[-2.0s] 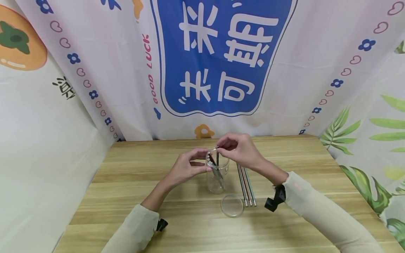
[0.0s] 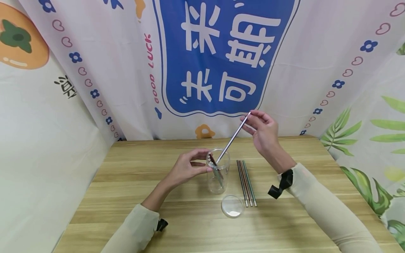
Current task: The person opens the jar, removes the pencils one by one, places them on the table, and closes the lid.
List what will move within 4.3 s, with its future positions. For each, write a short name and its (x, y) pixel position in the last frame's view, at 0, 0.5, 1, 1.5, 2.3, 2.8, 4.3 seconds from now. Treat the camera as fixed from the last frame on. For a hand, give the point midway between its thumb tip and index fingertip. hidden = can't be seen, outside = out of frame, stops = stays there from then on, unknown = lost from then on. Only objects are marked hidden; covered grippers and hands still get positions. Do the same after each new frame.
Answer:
dark purple pencil: (233, 138) (242, 135) (253, 137) (254, 152) (256, 169) (257, 176) (254, 184)
right hand: (243, 113) (251, 111) (259, 114) (256, 127) (251, 142) (249, 149) (243, 160)

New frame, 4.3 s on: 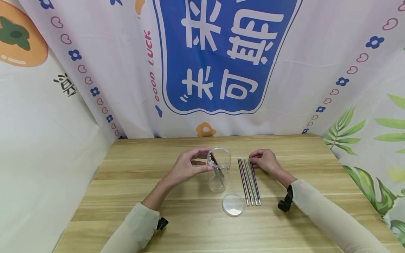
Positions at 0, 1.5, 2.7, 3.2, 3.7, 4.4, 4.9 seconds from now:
right hand: (244, 158) (242, 160) (239, 151) (231, 150) (218, 154) (212, 159) (209, 163)

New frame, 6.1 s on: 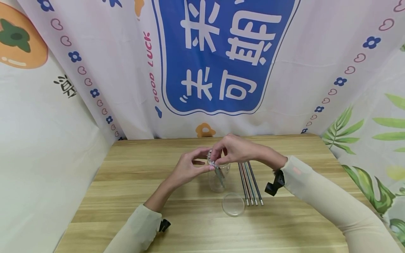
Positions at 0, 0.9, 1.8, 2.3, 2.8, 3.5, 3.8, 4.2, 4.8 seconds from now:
blue pencil: (219, 176) (220, 169) (220, 157) (223, 152) (229, 144) (233, 138) (237, 134) (243, 132) (254, 136)
right hand: (208, 164) (210, 157) (216, 141) (222, 134) (231, 124) (243, 115) (248, 112) (256, 109) (260, 111)

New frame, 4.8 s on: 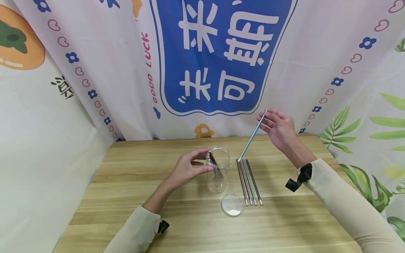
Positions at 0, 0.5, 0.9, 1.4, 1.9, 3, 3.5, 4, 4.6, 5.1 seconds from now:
blue pencil: (252, 136) (252, 144) (258, 154) (261, 165) (260, 174) (260, 181) (259, 181) stops
right hand: (258, 112) (256, 123) (256, 132) (252, 143) (249, 152) (246, 160) (245, 161) (246, 160) (245, 150) (231, 148)

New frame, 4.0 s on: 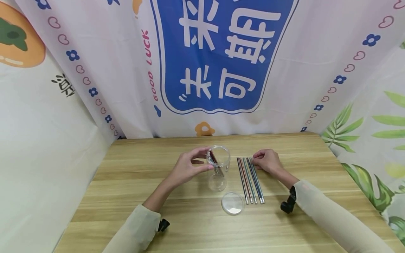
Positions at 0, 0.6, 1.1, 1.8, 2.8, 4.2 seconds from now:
right hand: (247, 159) (246, 149) (232, 147) (216, 153) (207, 161) (209, 151)

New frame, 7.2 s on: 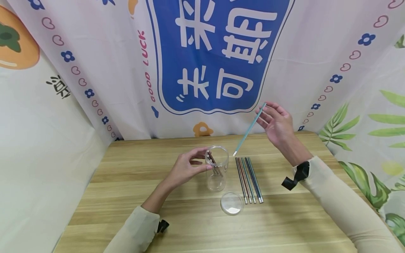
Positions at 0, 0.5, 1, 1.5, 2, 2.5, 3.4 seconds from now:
teal pencil: (250, 129) (259, 140) (262, 151) (262, 159) (262, 166) (262, 174) (261, 179)
right hand: (258, 105) (259, 113) (256, 125) (252, 135) (252, 142) (251, 150) (249, 156)

